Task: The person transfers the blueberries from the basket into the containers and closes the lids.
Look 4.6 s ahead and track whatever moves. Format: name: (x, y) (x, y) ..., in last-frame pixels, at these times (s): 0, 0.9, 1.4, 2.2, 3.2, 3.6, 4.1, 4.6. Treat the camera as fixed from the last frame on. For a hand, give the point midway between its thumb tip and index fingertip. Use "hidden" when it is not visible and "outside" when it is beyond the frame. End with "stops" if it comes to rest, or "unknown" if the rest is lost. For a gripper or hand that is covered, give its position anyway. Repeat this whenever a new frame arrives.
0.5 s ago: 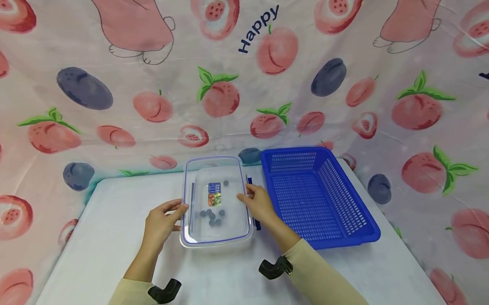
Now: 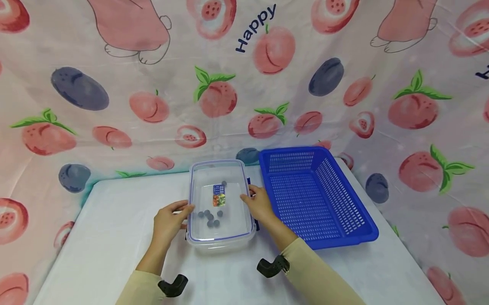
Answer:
right hand: (245, 191) (247, 192) (247, 193) (248, 193) (252, 198) stops

